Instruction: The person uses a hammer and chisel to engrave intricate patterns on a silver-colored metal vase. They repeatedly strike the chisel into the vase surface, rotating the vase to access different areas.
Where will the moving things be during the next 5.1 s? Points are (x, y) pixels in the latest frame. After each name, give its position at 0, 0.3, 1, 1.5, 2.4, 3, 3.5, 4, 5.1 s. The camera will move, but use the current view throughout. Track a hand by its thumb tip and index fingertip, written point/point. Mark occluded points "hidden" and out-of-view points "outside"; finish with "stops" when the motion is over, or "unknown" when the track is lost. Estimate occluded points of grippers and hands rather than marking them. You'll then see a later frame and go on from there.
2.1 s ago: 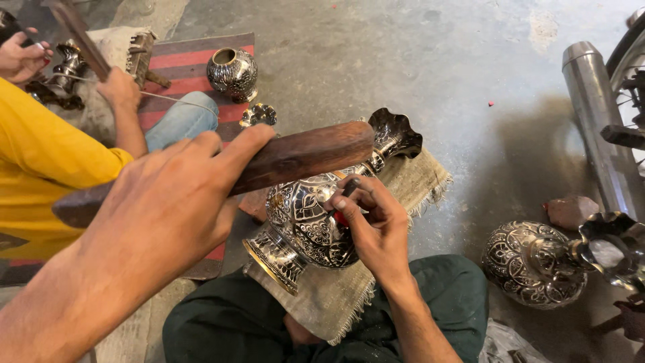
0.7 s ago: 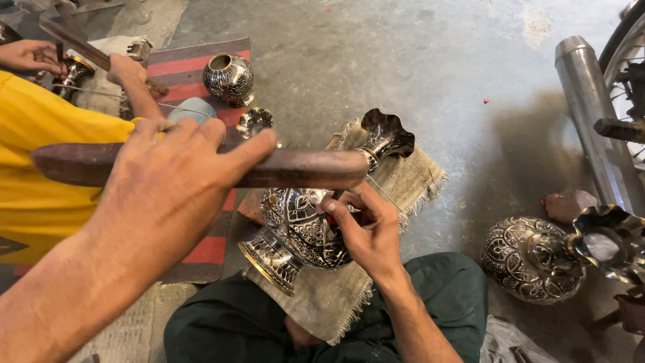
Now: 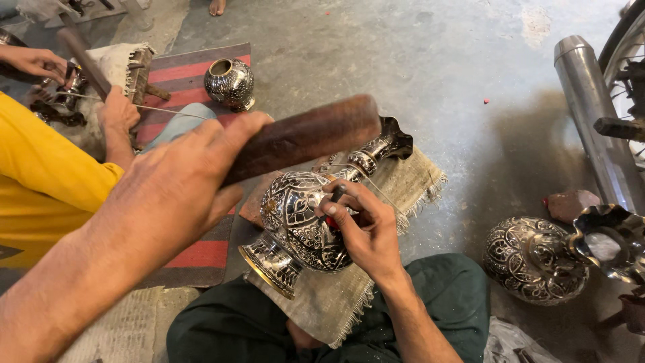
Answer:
large engraved silver vase: (314, 216) (314, 216) (314, 216) (314, 216) (314, 216) (313, 216) (313, 216) (311, 221) (336, 219)
dark wooden mallet stick: (242, 158) (211, 161) (253, 159) (209, 153) (263, 341) hidden hidden hidden (265, 316)
small metal chisel: (333, 200) (335, 200) (342, 193) (337, 196) hidden hidden hidden (408, 245) (243, 237)
left hand: (243, 189)/(256, 120) (223, 154)/(265, 124) (249, 187)/(268, 124) (230, 167)/(270, 125) (255, 350)/(263, 329) (296, 305)/(273, 279) (289, 293)/(278, 294) (286, 295)/(279, 284) (272, 318)/(266, 297)
right hand: (329, 207)/(328, 185) (331, 207)/(328, 184) (337, 196)/(336, 179) (332, 199)/(330, 185) (341, 190)/(349, 187) (398, 270)/(403, 270) (390, 287)/(394, 276) (410, 239)/(406, 227) (246, 253)/(239, 241)

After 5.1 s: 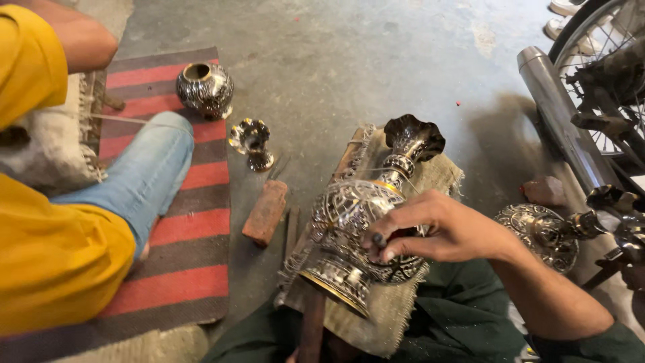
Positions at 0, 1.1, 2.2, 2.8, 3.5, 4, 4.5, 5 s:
large engraved silver vase: (365, 220) (368, 234) stops
dark wooden mallet stick: (311, 338) (311, 335) outside (305, 353) (323, 336) (323, 332) (331, 322) (331, 317)
small metal chisel: (375, 242) (390, 263) (404, 256) (403, 264) (397, 260) stops
left hand: (322, 338)/(305, 316) (329, 359)/(288, 321) outside/(310, 346) outside/(287, 332) (334, 359)/(303, 316) (323, 359)/(303, 311) (319, 346)/(322, 295) (317, 343)/(317, 298)
right hand: (387, 261)/(370, 249) (405, 277)/(386, 259) (409, 269)/(392, 247) (412, 277)/(393, 252) (406, 277)/(386, 253) (405, 278)/(386, 255) (403, 280)/(395, 271) (402, 277)/(391, 267)

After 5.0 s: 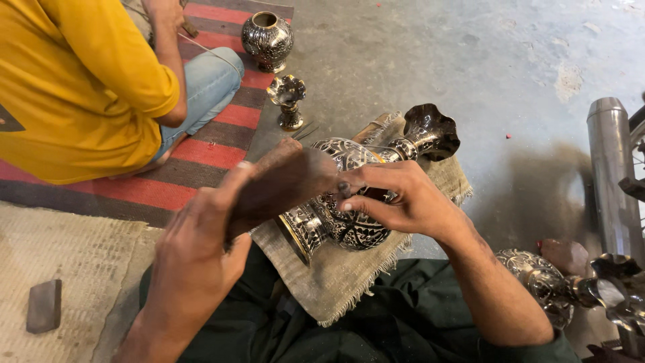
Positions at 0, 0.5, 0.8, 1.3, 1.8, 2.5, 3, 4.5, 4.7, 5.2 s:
dark wooden mallet stick: (257, 204) (247, 202) (246, 190) (245, 187) (241, 172) (237, 196) (233, 170) (257, 174) (257, 172) (250, 164)
small metal chisel: (343, 192) (342, 195) (342, 187) (342, 190) (345, 178) (341, 171) stops
left hand: (240, 229)/(244, 168) (236, 220)/(248, 163) (237, 211)/(244, 154) (231, 199)/(248, 147) (240, 209)/(235, 134) (236, 234)/(222, 167) (239, 211)/(220, 135) (244, 202)/(241, 131) (245, 199)/(241, 130) (234, 187)/(243, 122)
right hand: (346, 209)/(340, 196) (347, 207)/(339, 195) (347, 204)/(339, 194) (347, 200)/(339, 192) (343, 193)/(337, 168) (341, 187)/(329, 161) (344, 190)/(335, 161) (347, 192)/(336, 170) (347, 190)/(336, 174) (345, 187)/(331, 169)

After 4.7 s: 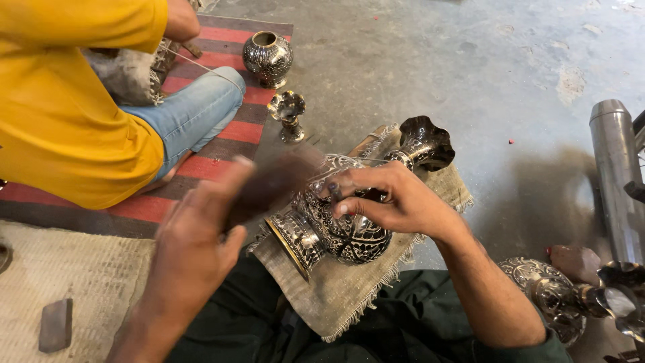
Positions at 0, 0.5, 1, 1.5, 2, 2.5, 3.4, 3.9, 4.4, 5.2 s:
dark wooden mallet stick: (252, 199) (245, 191) (238, 175) (248, 195) (242, 183) (262, 180) (255, 159) (246, 166) (241, 154) (224, 168)
small metal chisel: (335, 195) (335, 193) (338, 186) (332, 189) (344, 179) (344, 184) (344, 181) (344, 181) (343, 176) (352, 168)
left hand: (242, 224)/(234, 161) (231, 213)/(236, 154) (240, 212)/(234, 139) (234, 221)/(242, 154) (239, 222)/(229, 153) (247, 215)/(263, 143) (247, 197)/(262, 131) (242, 192)/(262, 130) (240, 180)/(257, 119) (221, 193)/(245, 134)
right hand: (339, 212)/(329, 196) (338, 209)/(324, 192) (336, 199)/(326, 177) (338, 201)/(326, 187) (343, 192)/(334, 174) (342, 197)/(334, 174) (343, 196)/(333, 174) (343, 195)/(334, 179) (344, 191)/(334, 176) (346, 178)/(338, 176)

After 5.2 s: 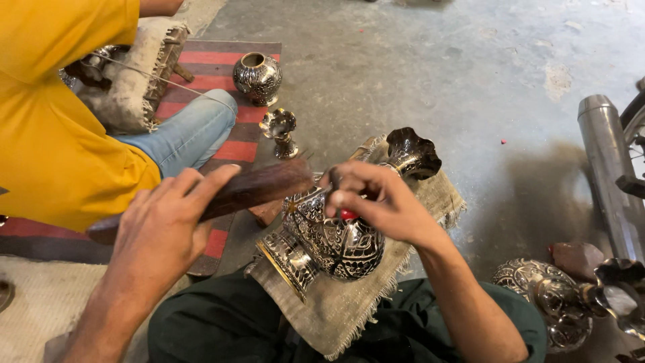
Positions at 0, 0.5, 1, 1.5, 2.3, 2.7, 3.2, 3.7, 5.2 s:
dark wooden mallet stick: (212, 200) (239, 186) (237, 192) (244, 174) (239, 163) (236, 156) (229, 170) (221, 195) (245, 185)
left hand: (210, 224)/(230, 165) (232, 221)/(231, 153) (233, 218)/(251, 158) (234, 215)/(244, 154) (234, 200)/(244, 141) (232, 191)/(247, 135) (228, 186)/(251, 133) (223, 231)/(210, 176) (239, 216)/(250, 154)
right hand: (329, 202)/(322, 200) (333, 205)/(322, 184) (332, 209)/(325, 194) (334, 209)/(327, 191) (336, 206)/(325, 191) (337, 203)/(327, 190) (335, 200)/(329, 194) (345, 197)/(332, 183) (336, 204)/(324, 185)

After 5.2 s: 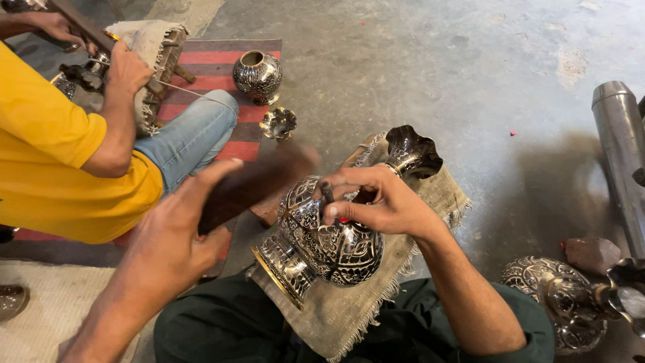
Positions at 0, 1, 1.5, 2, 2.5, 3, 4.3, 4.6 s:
dark wooden mallet stick: (232, 197) (233, 190) (229, 183) (226, 191) (220, 195) (195, 243) (218, 241) (206, 240)
small metal chisel: (329, 200) (328, 198) (328, 197) (328, 194) (318, 195) (342, 176) (287, 210) (287, 215)
left hand: (227, 229)/(235, 165) (222, 215)/(229, 156) (221, 210)/(222, 145) (221, 217)/(233, 154) (215, 218)/(214, 160) (206, 268)/(185, 228) (222, 270)/(198, 221) (225, 264)/(198, 213)
right hand: (328, 213)/(315, 193) (328, 212)/(315, 199) (329, 210)/(315, 195) (327, 203)/(311, 187) (320, 209)/(308, 197) (342, 185)/(328, 172) (298, 226)/(286, 222) (293, 233)/(276, 218)

